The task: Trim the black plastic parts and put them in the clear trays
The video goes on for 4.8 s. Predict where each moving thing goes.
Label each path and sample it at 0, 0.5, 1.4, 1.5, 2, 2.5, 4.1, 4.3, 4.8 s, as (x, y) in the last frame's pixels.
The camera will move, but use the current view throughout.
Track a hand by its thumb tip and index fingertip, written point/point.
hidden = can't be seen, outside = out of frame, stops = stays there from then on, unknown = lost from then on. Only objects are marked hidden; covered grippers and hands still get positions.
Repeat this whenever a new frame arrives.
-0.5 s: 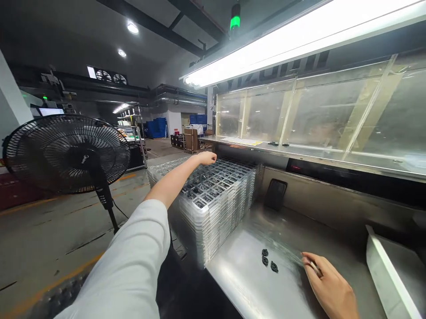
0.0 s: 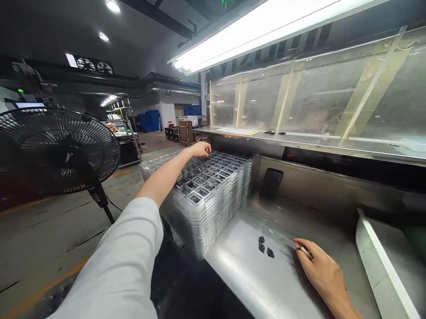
thin metal trimming knife: (306, 252) (302, 251) (293, 245) (296, 247) (297, 251) (306, 253) (320, 255) (314, 254) (306, 251)
small black plastic part: (270, 253) (270, 253) (270, 253) (270, 253) (273, 248) (286, 241) (301, 241) (295, 240) hidden
left hand: (207, 157)/(211, 155) (287, 246)/(276, 238) (269, 254)/(266, 253) (272, 253)/(269, 252) (280, 256)/(280, 251) (295, 246)/(293, 225) (276, 244)/(261, 233) (270, 242)/(263, 236) outside
right hand: (299, 248)/(294, 244) (299, 248)/(290, 241) (294, 246)/(286, 240) (294, 247)/(286, 240) (295, 249)/(287, 242) (294, 242)/(291, 240) (307, 242)/(307, 247) (302, 242)/(305, 248) unknown

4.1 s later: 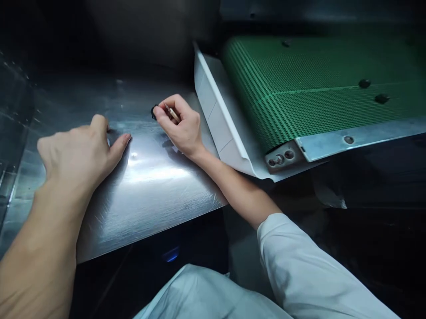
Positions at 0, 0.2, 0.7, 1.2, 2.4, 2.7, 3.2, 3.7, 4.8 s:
thin metal trimming knife: (172, 114) (167, 117) (160, 120) (153, 123) (171, 112) (172, 110) (171, 111) (171, 106) (151, 110)
small black plastic part: (154, 112) (152, 114) hidden hidden (151, 115) (151, 113) (153, 108) (147, 98) (138, 101)
left hand: (132, 136)/(107, 135) (124, 139)/(111, 138) (256, 146)/(264, 141) (238, 122)/(241, 114) (155, 100)/(156, 107) (154, 103)/(157, 106) (151, 97)/(164, 100) (146, 99)/(152, 96) (139, 92)/(143, 91)

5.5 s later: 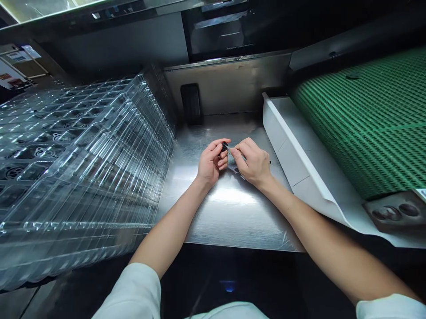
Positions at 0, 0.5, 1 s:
thin metal trimming knife: (230, 150) (238, 152) (246, 150)

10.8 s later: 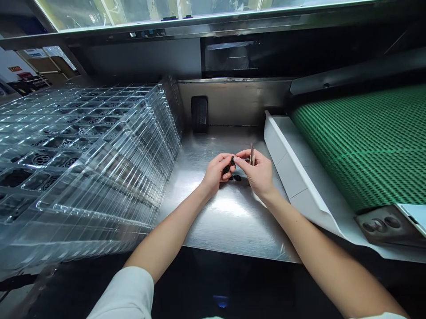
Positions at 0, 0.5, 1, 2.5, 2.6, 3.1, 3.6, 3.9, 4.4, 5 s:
thin metal trimming knife: (252, 156) (250, 158) (232, 161) (243, 163) (244, 163) (245, 162) (235, 168) (234, 169) (244, 162) (249, 159)
small black plastic part: (232, 161) (231, 159) (227, 158) (230, 159) (231, 159) (231, 165) (218, 162) (222, 160) (216, 162) hidden
left hand: (235, 156)/(234, 158) (235, 156)/(235, 155) (230, 153)/(232, 152) (233, 155)/(235, 154) (235, 156)/(237, 156) (232, 154)/(233, 157) (213, 156)/(215, 154) (221, 155)/(221, 155) (219, 153)/(218, 154) (236, 156)/(234, 157)
right hand: (234, 157)/(238, 158) (235, 156)/(239, 154) (236, 159)/(234, 166) (233, 159)/(234, 165) (234, 159)/(235, 166) (238, 157)/(239, 166) (227, 167)/(225, 166) (226, 168)/(224, 164) (231, 162)/(231, 158) (237, 157)/(235, 152)

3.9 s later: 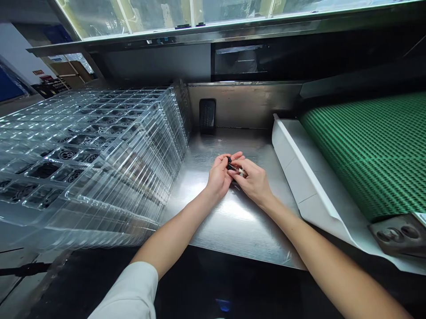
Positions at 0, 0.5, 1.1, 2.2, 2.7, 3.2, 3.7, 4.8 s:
thin metal trimming knife: (240, 171) (251, 165) (256, 162) (240, 162) (239, 163) (240, 162) (242, 160) (255, 165)
left hand: (228, 157)/(228, 157) (226, 155)/(225, 156) (243, 159)/(241, 159) (237, 155)/(235, 154) (238, 156)/(237, 154) (237, 154)/(237, 154) (238, 155)/(237, 154) (241, 157)/(243, 159)
right hand: (233, 170)/(230, 166) (238, 164)/(238, 161) (244, 159)/(242, 154) (244, 160)/(240, 167) (243, 163)/(241, 169) (243, 162)/(241, 169) (245, 161)/(242, 168) (242, 162)/(244, 167)

